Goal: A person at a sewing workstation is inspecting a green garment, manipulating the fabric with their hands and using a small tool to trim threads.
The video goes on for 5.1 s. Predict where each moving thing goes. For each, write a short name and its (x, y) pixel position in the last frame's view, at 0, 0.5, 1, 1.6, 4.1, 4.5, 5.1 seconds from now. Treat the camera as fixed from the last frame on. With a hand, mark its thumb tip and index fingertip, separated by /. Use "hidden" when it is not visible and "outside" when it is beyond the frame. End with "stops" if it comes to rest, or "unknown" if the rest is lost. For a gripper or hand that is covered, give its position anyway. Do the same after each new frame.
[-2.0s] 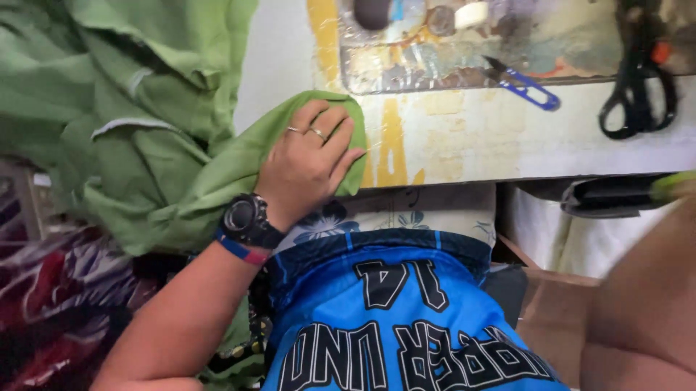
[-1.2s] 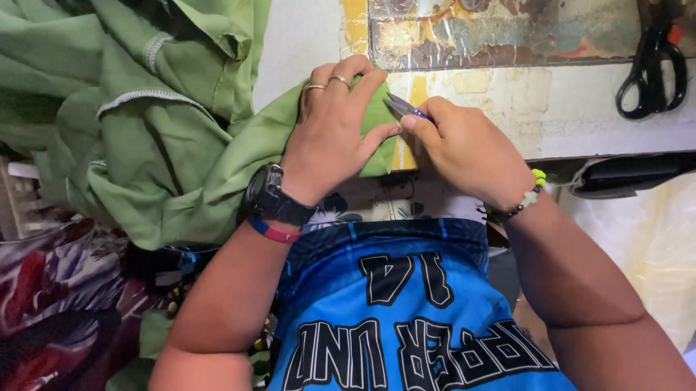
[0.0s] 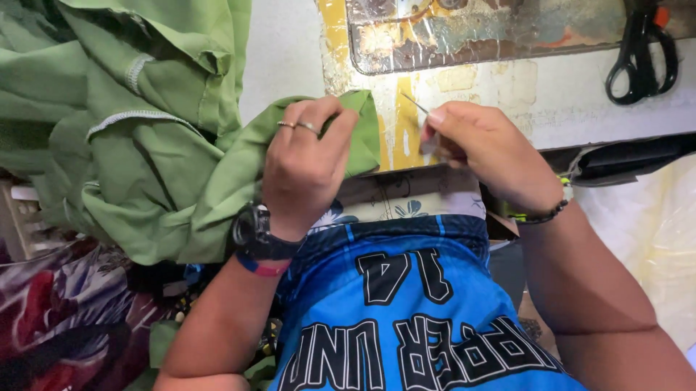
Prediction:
green garment: (152, 130) (156, 124) (158, 123) (135, 129) hidden (87, 82) (305, 81)
blue thread snips: (424, 112) (390, 109) (413, 116) (472, 75) (506, 82) stops
left hand: (343, 115)/(351, 116) (357, 131)/(362, 128) (357, 131)/(363, 128) (364, 127)/(363, 109) unknown
right hand: (434, 113)/(425, 145) (401, 110)/(403, 143) (404, 118)/(405, 129) (451, 89)/(465, 90) (53, 263)/outside (158, 249)/(142, 243) outside

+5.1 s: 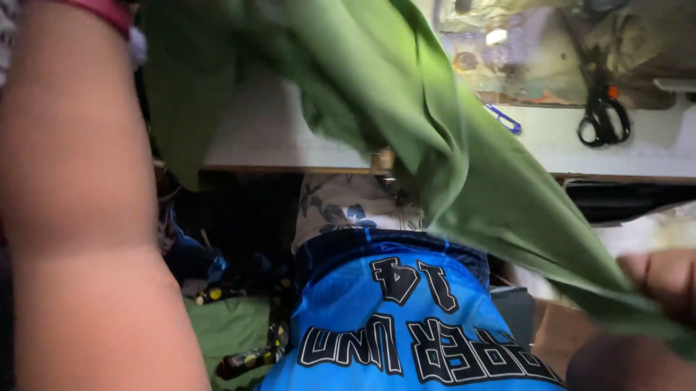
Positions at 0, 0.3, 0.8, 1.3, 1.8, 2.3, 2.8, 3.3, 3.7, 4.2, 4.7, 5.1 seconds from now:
green garment: (370, 87) (382, 128) (347, 111) (352, 91) (310, 81) (329, 82) (331, 80) (327, 81) (329, 80) (330, 79) (326, 82) (321, 81)
blue thread snips: (501, 118) (501, 118) (501, 118) (501, 118) (501, 118) (501, 118) (501, 118) (501, 118) (493, 117) (492, 144) (469, 140) (517, 110)
left hand: (302, 85)/(292, 46) (296, 72)/(273, 51) (219, 152)/(199, 154) (292, 35)/(300, 13) (393, 104)/(386, 90) (428, 170)/(427, 174) (420, 175)/(404, 177) (448, 168)/(438, 147) (432, 141)/(440, 135) (435, 142)/(446, 139) (432, 143)/(441, 138) (431, 141)/(432, 133)
right hand: outside (654, 306)/(636, 317) (449, 181)/(445, 176) (409, 119)/(338, 126) (457, 152)/(445, 130) (462, 166)/(460, 113) (452, 160)/(436, 159) (459, 143)/(449, 152) (491, 118)/(503, 105) (482, 147)/(477, 147) (463, 147)/(462, 158) (472, 131)/(496, 111)

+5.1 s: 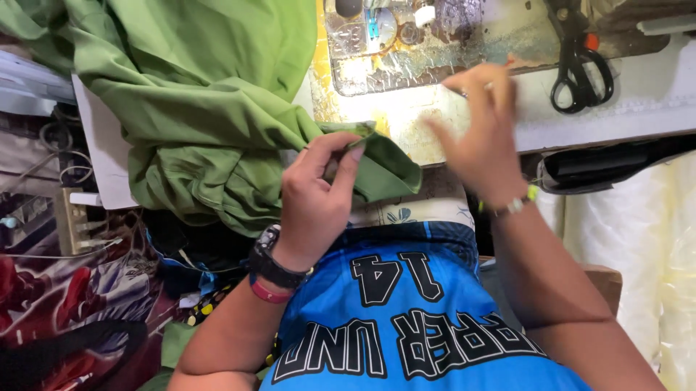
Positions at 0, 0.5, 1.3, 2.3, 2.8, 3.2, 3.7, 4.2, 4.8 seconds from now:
blue thread snips: (461, 91) (485, 94) stops
left hand: (358, 151)/(360, 141) (372, 170)/(353, 160) (367, 169)/(368, 139) (355, 168)/(359, 167) (362, 177)/(362, 170) (364, 178)/(362, 176) (358, 176)/(361, 167) (356, 185)/(369, 174) (372, 204)/(374, 188)
right hand: (417, 120)/(444, 88) (400, 148)/(400, 148) (378, 152)/(375, 150) (379, 161)/(370, 159) (377, 163)/(370, 162) (382, 166)/(378, 165) (389, 152)/(378, 150) (384, 171)/(381, 171) (386, 201)/(386, 190)

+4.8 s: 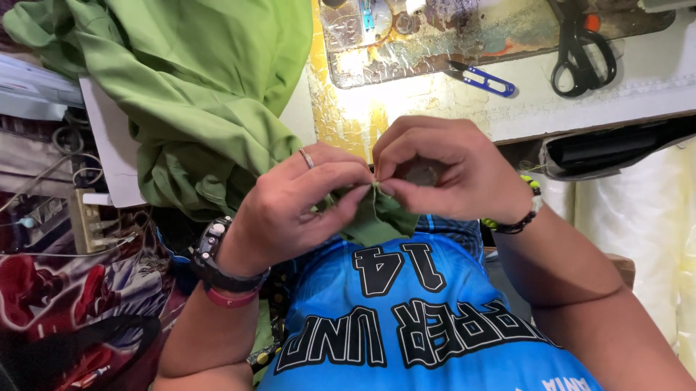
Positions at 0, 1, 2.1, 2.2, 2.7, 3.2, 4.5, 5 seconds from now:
green garment: (201, 103) (202, 118) (202, 116) (202, 116) (202, 116) (197, 119) (199, 110) (208, 83)
left hand: (368, 193)/(369, 177) (382, 197)/(365, 163) (363, 177)/(356, 167) (363, 174)/(354, 167) (347, 169)/(347, 167) (361, 193)/(357, 175) (353, 93)/(348, 97) (349, 41)/(351, 40)
right hand: (382, 190)/(382, 179) (375, 165)/(376, 160) (373, 164)/(367, 161) (372, 166)/(367, 163) (366, 167)/(364, 161) (366, 178)/(363, 176) (357, 100)/(355, 105) (390, 68)/(393, 72)

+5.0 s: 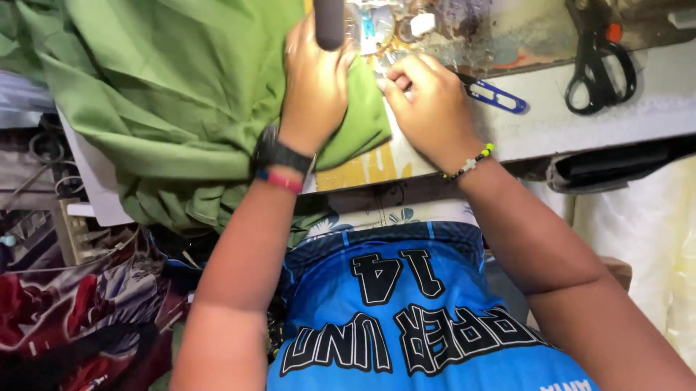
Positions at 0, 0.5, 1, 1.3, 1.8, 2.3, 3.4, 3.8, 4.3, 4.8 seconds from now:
green garment: (190, 103) (196, 87) (165, 84) (160, 100) (176, 124) (173, 150) (174, 150) (177, 146) (181, 160) (172, 171)
left hand: (346, 53)/(348, 51) (354, 41)/(364, 50) (241, 67)/(244, 50) (210, 153)/(218, 146) (315, 179)/(318, 168) (328, 208)/(333, 203) (334, 185)/(335, 176) (342, 179)/(342, 168) (349, 257)/(361, 248) (345, 261)/(353, 257)
right hand: (390, 85)/(394, 89) (380, 91)/(384, 70) (361, 106)/(371, 77) (276, 67)/(289, 46) (344, 191)/(348, 180) (360, 195)/(341, 186) (351, 182)/(347, 173) (363, 186)/(356, 165) (373, 251)/(370, 229) (369, 240)/(376, 227)

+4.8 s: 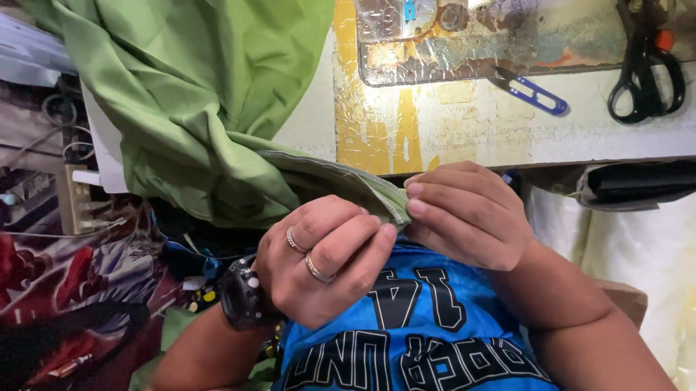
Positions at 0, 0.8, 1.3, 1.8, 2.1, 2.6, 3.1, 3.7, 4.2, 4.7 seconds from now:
green garment: (201, 114) (204, 114) (204, 119) (205, 118) (201, 120) (203, 116) (204, 113) (205, 117) (201, 83) (204, 105)
left hand: (382, 234)/(391, 231) (396, 211)/(393, 194) (384, 224)/(392, 198) (381, 226)/(387, 202) (385, 224)/(382, 199) (387, 204)/(385, 190) (389, 205)/(395, 183) (395, 180)/(385, 154) (378, 179)/(376, 167) (381, 184)/(385, 168)
right hand: (401, 221)/(413, 205) (405, 200)/(405, 194) (408, 203)/(411, 196) (417, 187)/(401, 184) (402, 201)/(387, 194) (399, 202)/(392, 193) (412, 189)/(407, 174) (397, 153)/(390, 145) (386, 163)/(382, 155) (395, 160)/(392, 153)

